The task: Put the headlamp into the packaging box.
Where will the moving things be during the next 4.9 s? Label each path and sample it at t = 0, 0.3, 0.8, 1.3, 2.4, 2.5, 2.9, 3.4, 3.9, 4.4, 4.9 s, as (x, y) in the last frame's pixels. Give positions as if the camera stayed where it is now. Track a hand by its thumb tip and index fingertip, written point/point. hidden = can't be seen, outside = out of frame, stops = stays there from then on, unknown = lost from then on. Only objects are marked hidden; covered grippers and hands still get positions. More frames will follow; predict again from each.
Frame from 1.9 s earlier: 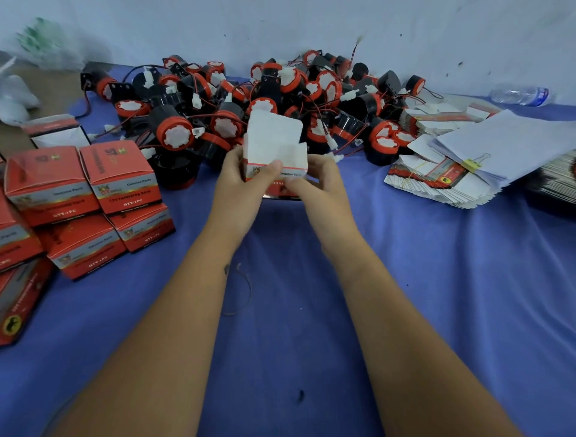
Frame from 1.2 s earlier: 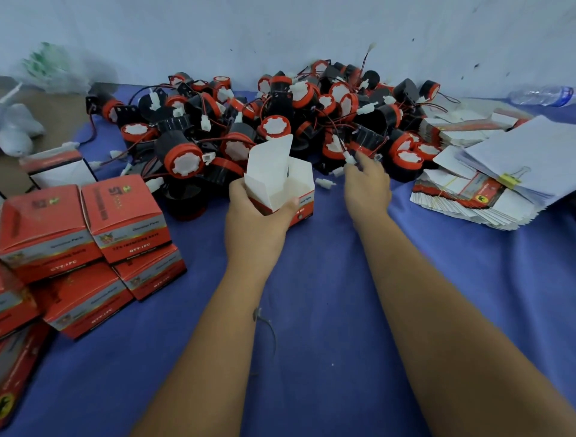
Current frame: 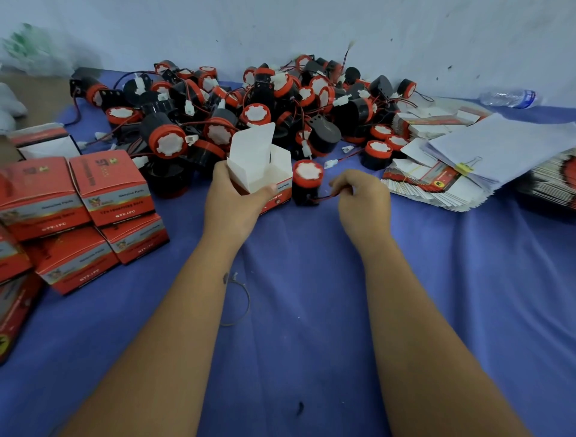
red packaging box: (262, 176) (258, 176) (257, 174) (259, 198) (271, 186) (274, 186) stops
red and black headlamp: (307, 181) (301, 183) (309, 179) (262, 171) (263, 187) (263, 186) (264, 186) (267, 189) stops
left hand: (272, 184)/(243, 162) (270, 183)/(241, 162) (273, 182)/(237, 160) (269, 203)/(263, 167) (277, 189)/(261, 165) (275, 187)/(260, 166) (278, 187)/(261, 162) (279, 189)/(266, 161) (268, 182)/(267, 158) (274, 182)/(268, 167) (275, 181)/(269, 165)
right hand: (354, 196)/(331, 193) (335, 188)/(337, 172) (299, 181)/(321, 177) (264, 190)/(261, 145) (297, 187)/(286, 176) (317, 170)/(312, 173) (342, 153)/(336, 168) (298, 178)/(296, 178) (283, 185)/(277, 183) (328, 158)/(329, 136) (303, 156)/(292, 155)

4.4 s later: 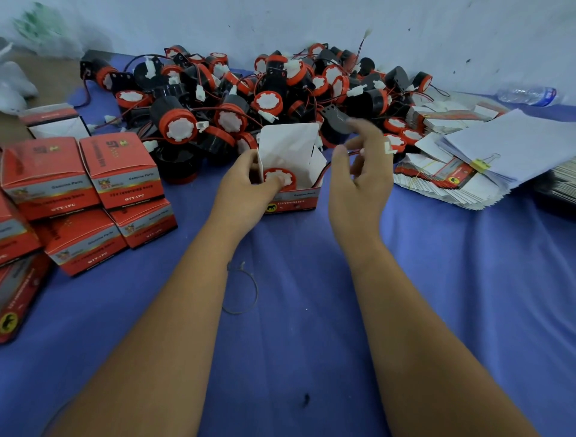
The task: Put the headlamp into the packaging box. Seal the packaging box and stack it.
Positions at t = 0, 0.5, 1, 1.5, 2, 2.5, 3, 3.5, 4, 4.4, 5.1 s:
red packaging box: (292, 175) (289, 175) (287, 176) (287, 174) (286, 173) (289, 176) (292, 183) stops
left hand: (284, 172)/(280, 156) (286, 171)/(281, 153) (284, 175)/(281, 156) (284, 173)/(277, 147) (283, 173)/(277, 141) (285, 165)/(278, 152) (293, 177)/(283, 148) (259, 150)/(270, 137) (273, 162)/(275, 148) (285, 178)/(287, 159) (283, 171)/(283, 149)
right hand: (342, 148)/(344, 125) (316, 145)/(305, 143) (310, 176)/(300, 179) (301, 171)/(307, 193) (311, 169)/(307, 142) (305, 176)/(304, 156) (309, 185)/(301, 150) (309, 167)/(297, 159) (305, 164)/(303, 178) (306, 170)/(301, 161) (290, 185)/(291, 166)

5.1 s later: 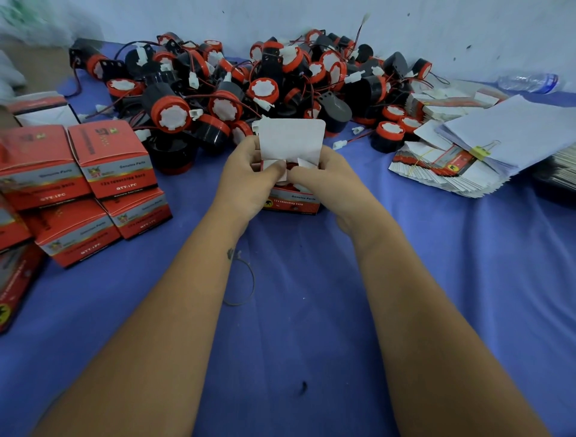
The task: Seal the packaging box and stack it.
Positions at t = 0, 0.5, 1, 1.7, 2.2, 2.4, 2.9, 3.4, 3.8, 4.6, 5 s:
left hand: (280, 160)/(279, 137) (282, 160)/(280, 141) (283, 155)/(283, 140) (280, 158)/(278, 137) (278, 153)/(275, 138) (280, 156)/(274, 138) (283, 161)/(276, 139) (286, 162)/(278, 139) (281, 153)/(280, 142) (293, 161)/(281, 144) (279, 160)/(285, 141)
right hand: (287, 174)/(288, 154) (291, 176)/(285, 159) (298, 172)/(304, 147) (294, 168)/(299, 170) (302, 154)/(309, 162) (309, 149)/(309, 155) (313, 136)/(308, 146) (313, 145)/(316, 150) (304, 167)/(307, 176) (312, 160)/(320, 139) (302, 168)/(306, 147)

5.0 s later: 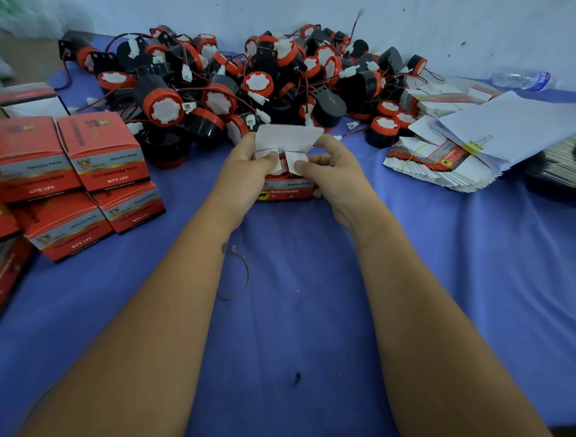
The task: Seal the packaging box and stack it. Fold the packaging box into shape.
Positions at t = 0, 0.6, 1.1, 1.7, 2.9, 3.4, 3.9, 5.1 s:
red packaging box: (285, 169) (275, 177) (274, 174) (275, 175) (267, 158) (176, 135) (39, 101) (39, 101)
left hand: (273, 154)/(279, 135) (267, 166)/(276, 153) (271, 177)/(271, 146) (261, 159)/(266, 139) (235, 129)/(256, 128) unknown
right hand: (296, 163)/(300, 142) (288, 173)/(290, 164) (281, 170)/(283, 164) (285, 160)/(281, 154) (271, 167)/(273, 138) unknown

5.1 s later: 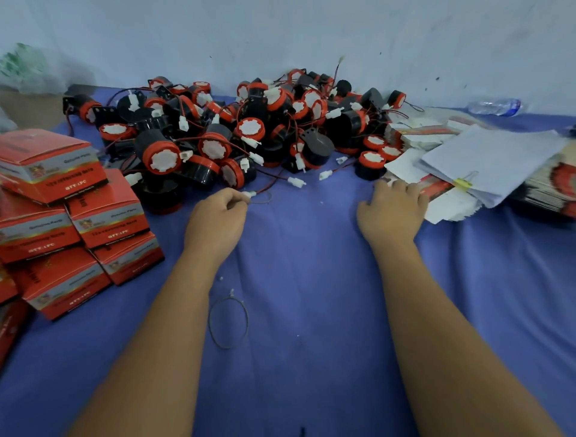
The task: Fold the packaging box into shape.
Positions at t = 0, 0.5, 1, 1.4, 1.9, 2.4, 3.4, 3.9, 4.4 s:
red packaging box: (423, 185) (420, 189) (261, 183) (264, 182) (245, 183) (246, 193) (284, 181) (280, 191) (281, 196)
left hand: (241, 202)/(254, 200) (242, 203)/(256, 201) (234, 187)/(247, 184) (228, 185)/(237, 168) (213, 183)/(211, 147) (216, 165)/(230, 151) (282, 178)/(272, 158) (278, 183)/(263, 163) (268, 197)/(276, 161)
right hand: (374, 200)/(385, 187) (416, 209)/(416, 188) (233, 231)/(228, 214) (325, 181)/(332, 162) (251, 227)/(263, 190) (272, 208)/(267, 210) (330, 161)/(307, 160) (291, 169)/(287, 159) (301, 169)/(288, 152)

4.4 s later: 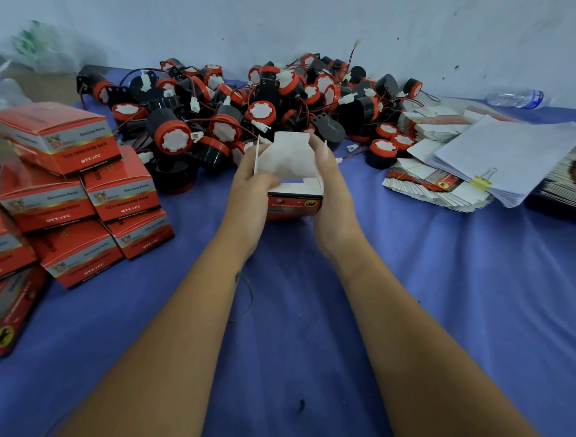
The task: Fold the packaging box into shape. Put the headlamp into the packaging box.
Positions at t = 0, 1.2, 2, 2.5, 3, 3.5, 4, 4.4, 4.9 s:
red packaging box: (290, 178) (293, 183) (285, 189) (285, 187) (302, 179) (267, 168) (274, 170) (277, 173) (280, 181)
red and black headlamp: (329, 131) (329, 131) (329, 131) (329, 131) (329, 131) (329, 131) (334, 143) (343, 150) (287, 149)
left hand: (277, 179)/(286, 143) (288, 172)/(294, 147) (273, 170)/(287, 159) (272, 182)/(281, 157) (280, 150)/(267, 115) (278, 180)/(250, 153) (283, 184)/(258, 157) (282, 190)/(259, 153) (283, 193)/(266, 152)
right hand: (311, 151)/(299, 135) (310, 161)/(302, 151) (288, 178)/(291, 163) (289, 171)/(287, 163) (324, 164)/(323, 152) (323, 154)/(335, 132) (325, 147)/(346, 138) (339, 159)/(349, 157) (285, 176)/(306, 142)

